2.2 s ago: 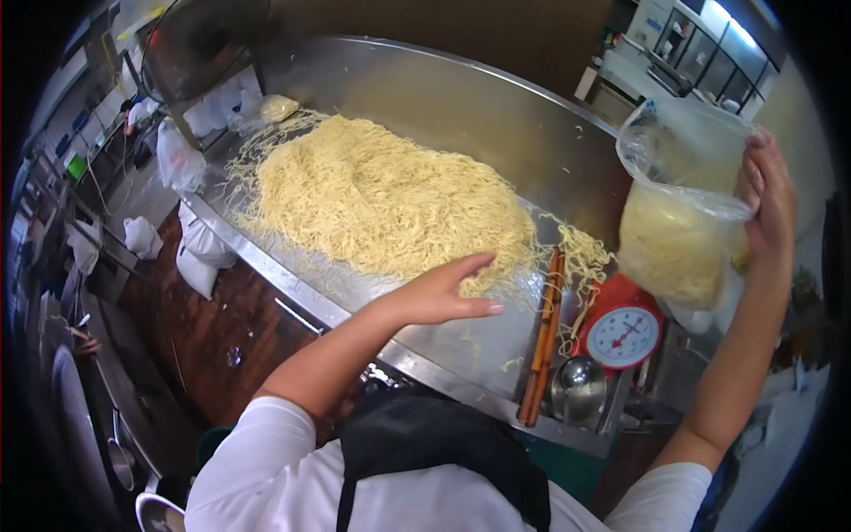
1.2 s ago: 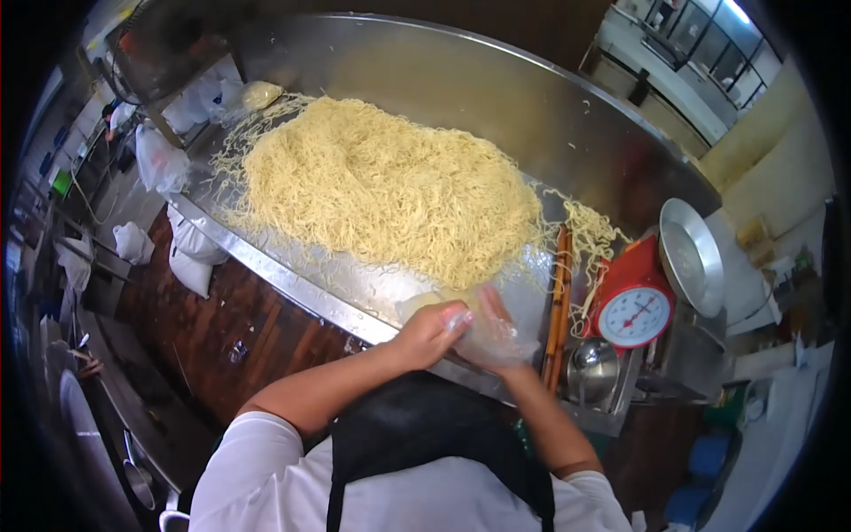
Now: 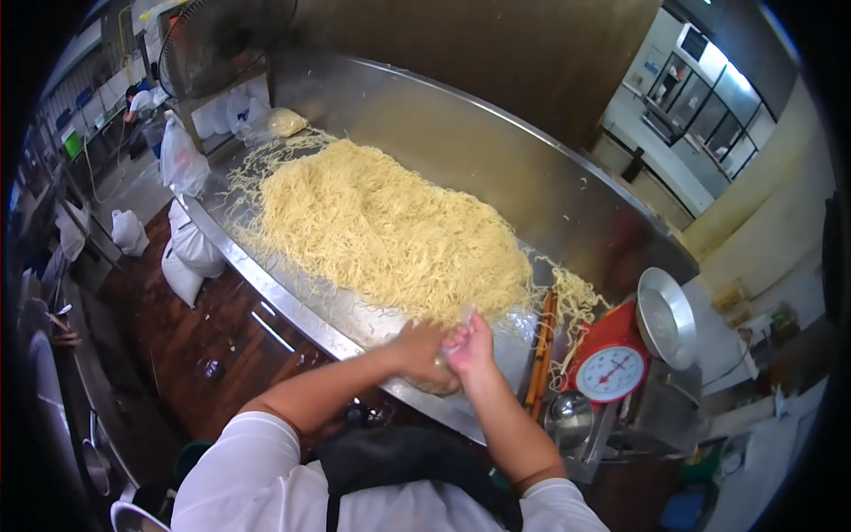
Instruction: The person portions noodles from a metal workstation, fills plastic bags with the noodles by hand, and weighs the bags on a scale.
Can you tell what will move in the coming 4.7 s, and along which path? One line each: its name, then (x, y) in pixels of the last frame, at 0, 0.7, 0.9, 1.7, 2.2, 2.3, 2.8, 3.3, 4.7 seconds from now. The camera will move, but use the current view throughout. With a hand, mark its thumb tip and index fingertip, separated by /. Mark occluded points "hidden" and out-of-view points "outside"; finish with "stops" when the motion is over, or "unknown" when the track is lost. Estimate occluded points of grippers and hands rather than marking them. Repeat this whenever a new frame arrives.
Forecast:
clear plastic bag of noodles: (439, 368) (428, 358) (444, 358) (445, 368) (428, 368) (424, 368) (414, 349) (410, 345) hidden
left hand: (447, 376)/(449, 332) (456, 362)/(458, 341) (440, 371)/(433, 348) (446, 349)/(458, 332) (432, 355)/(442, 342) (430, 354)/(433, 344) (431, 352)/(426, 361) (443, 362)/(448, 350) unknown
right hand: (471, 313)/(465, 325) (448, 379)/(458, 377) (451, 377)/(448, 391) (467, 346)/(463, 350) (443, 349)/(460, 324) (440, 356)/(456, 326) (438, 361)/(439, 348) (455, 357)/(456, 359) unknown

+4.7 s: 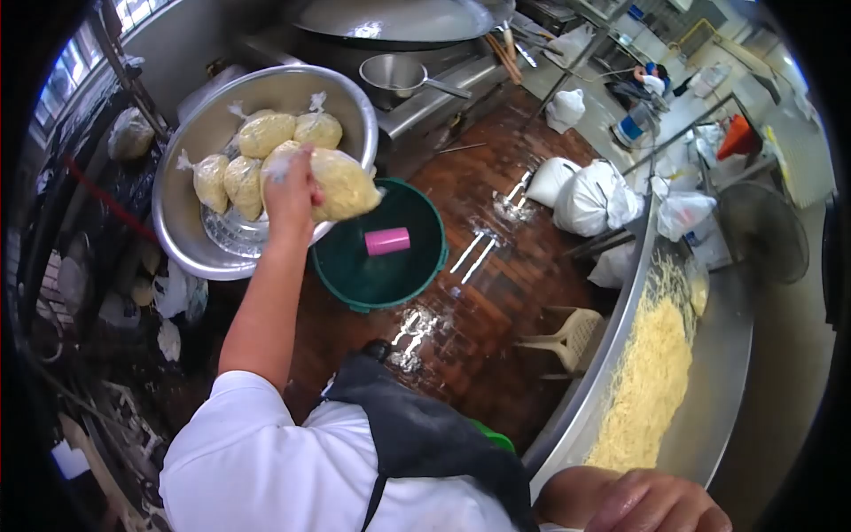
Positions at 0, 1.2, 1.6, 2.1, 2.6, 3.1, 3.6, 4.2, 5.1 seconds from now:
clear plastic bag of noodles: (332, 184) (543, 167) hidden hidden hidden hidden hidden hidden hidden
clear plastic bag: hidden hidden hidden (698, 198) (717, 201) (725, 236) (688, 264) (665, 242) (669, 241)
left hand: (305, 149)/(306, 168) (634, 249)/(636, 238) (666, 225)/(664, 217) (696, 180)/(695, 181) (709, 197)/(712, 195) (687, 202)/(687, 194) (697, 247)/(697, 245) (673, 222)/(672, 220) (676, 218)/(676, 216)

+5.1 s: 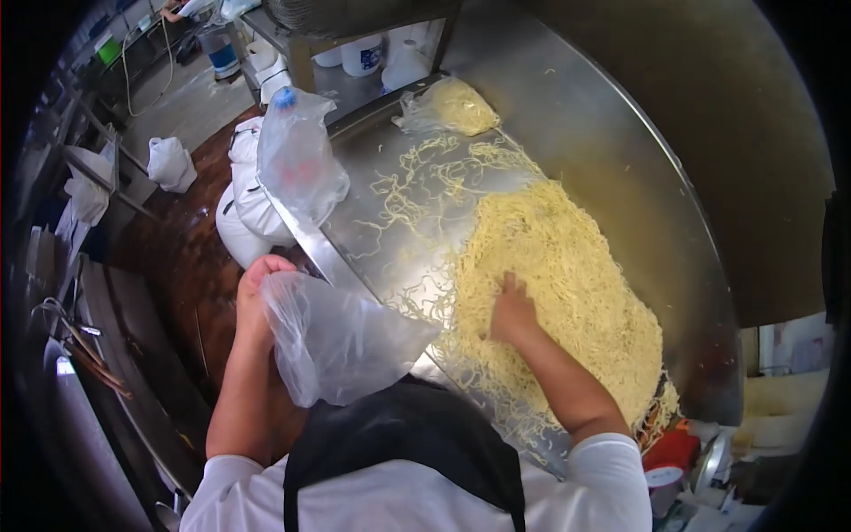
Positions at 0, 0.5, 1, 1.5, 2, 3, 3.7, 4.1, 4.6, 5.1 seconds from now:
clear plastic bag: (339, 339) (365, 346) (388, 341) (389, 334) (406, 316) (652, 265) (461, 307) (430, 307) (429, 281) (467, 334)
large handful of yellow noodles: hidden (496, 272) (682, 238) (804, 198) (518, 340) (563, 329) (480, 332) (444, 301) (484, 297) (487, 279)
left hand: (292, 273)/(288, 270) (311, 278)/(310, 277) (349, 262)/(349, 263) (345, 271)/(343, 268) (393, 216)/(394, 214) (584, 245)/(606, 228) (484, 245)/(491, 239) (441, 245)/(452, 240) (475, 337)/(490, 305) (498, 301)/(502, 275)
right hand: (489, 337)/(500, 278) (479, 306)/(489, 275) (708, 222)/(725, 184) unknown

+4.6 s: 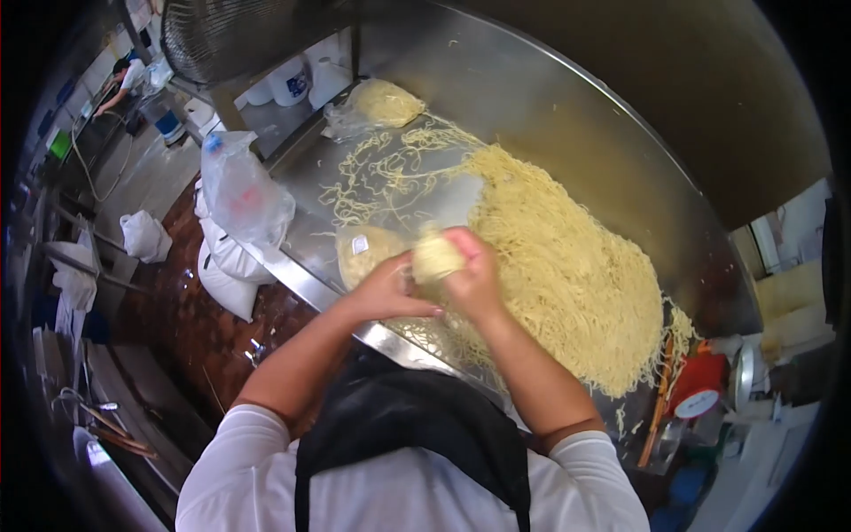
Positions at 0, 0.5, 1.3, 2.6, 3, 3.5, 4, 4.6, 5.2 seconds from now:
clear plastic bag: (372, 263) (409, 300) (408, 298) (404, 301) (384, 293) (373, 293) (420, 288) (433, 307) (425, 295)
large handful of yellow noodles: (425, 263) (423, 247) (452, 223) (413, 281) (384, 284) (374, 289) (413, 298) (424, 302) (419, 295)
left hand: (431, 305)/(439, 271) (432, 260)/(434, 237) (447, 244)/(457, 195) (402, 292)/(392, 284) (343, 304)/(330, 290) (346, 235)/(354, 228) (415, 239)/(425, 238) (430, 283)/(409, 289) (405, 276)/(417, 247)
right hand: (440, 266)/(431, 248) (470, 303)/(477, 281) (570, 227)/(560, 202) (430, 284)/(441, 272) (477, 264)/(492, 245) (391, 298)/(386, 282) (450, 315)/(449, 303) (474, 281)/(473, 275) (452, 282)/(459, 249)

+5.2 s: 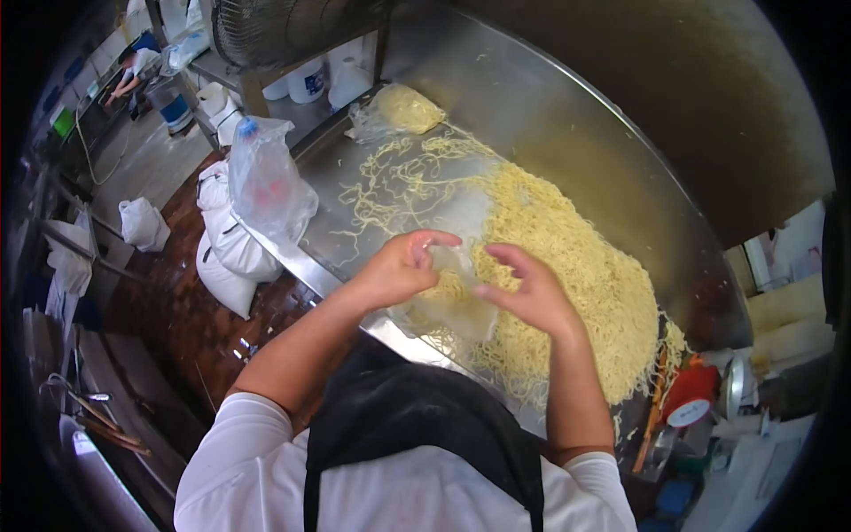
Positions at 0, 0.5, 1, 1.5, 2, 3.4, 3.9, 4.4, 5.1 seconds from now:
clear plastic bag: (449, 298) (449, 309) (559, 435) (667, 433) (758, 402) (745, 389) stops
large handful of yellow noodles: (441, 298) (454, 308) (541, 434) (654, 432) (742, 398) (737, 389) stops
left hand: (444, 276)/(455, 250) (383, 291)/(396, 276) (615, 408)/(614, 415) (708, 402)/(710, 405) (793, 376)/(794, 371) (747, 374)/(738, 362) (620, 326)/(608, 310) (565, 332)/(546, 304) (543, 358)/(538, 328)
right hand: (488, 284)/(493, 254) (512, 319)/(507, 313) (615, 478)/(617, 475) (700, 469)/(703, 467) (778, 436)/(781, 430) (760, 431)/(761, 421) (701, 433)/(698, 429) (652, 347)/(658, 329) (633, 348)/(635, 340)

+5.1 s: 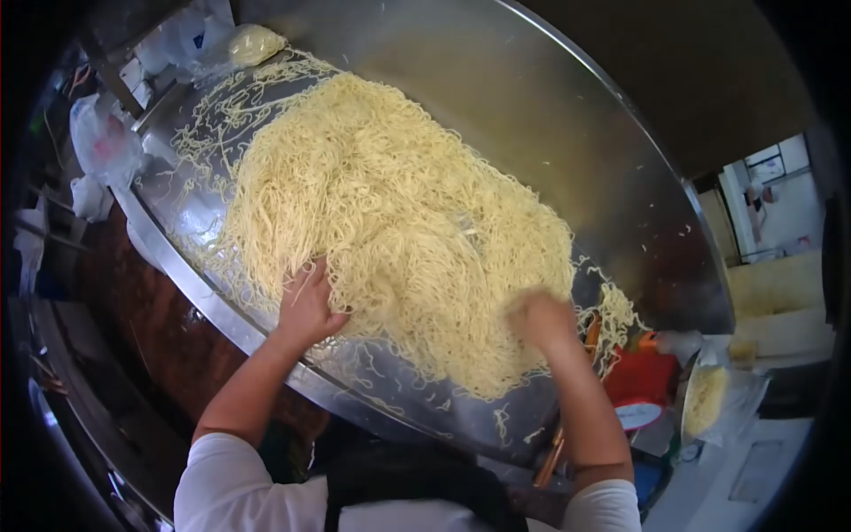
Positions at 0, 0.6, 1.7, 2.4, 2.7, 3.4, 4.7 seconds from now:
thick clumped noodle strand: hidden (470, 230) (488, 226) (627, 235) (716, 282) (654, 320) hidden
small handful of yellow noodles: hidden hidden hidden hidden (347, 286) (312, 328) (540, 397)
left hand: (346, 313)/(337, 271) (338, 304)/(328, 286) (353, 299)/(334, 277) (347, 297)/(343, 266) (356, 302)/(352, 279) (337, 301)/(331, 291) (516, 370)/(512, 389)
right hand: (513, 317)/(523, 305) (475, 232)/(475, 230) (492, 229)/(494, 228) (680, 232)/(669, 231) (801, 303)/(793, 301) (699, 292)/(717, 274) (573, 390)/(575, 376)

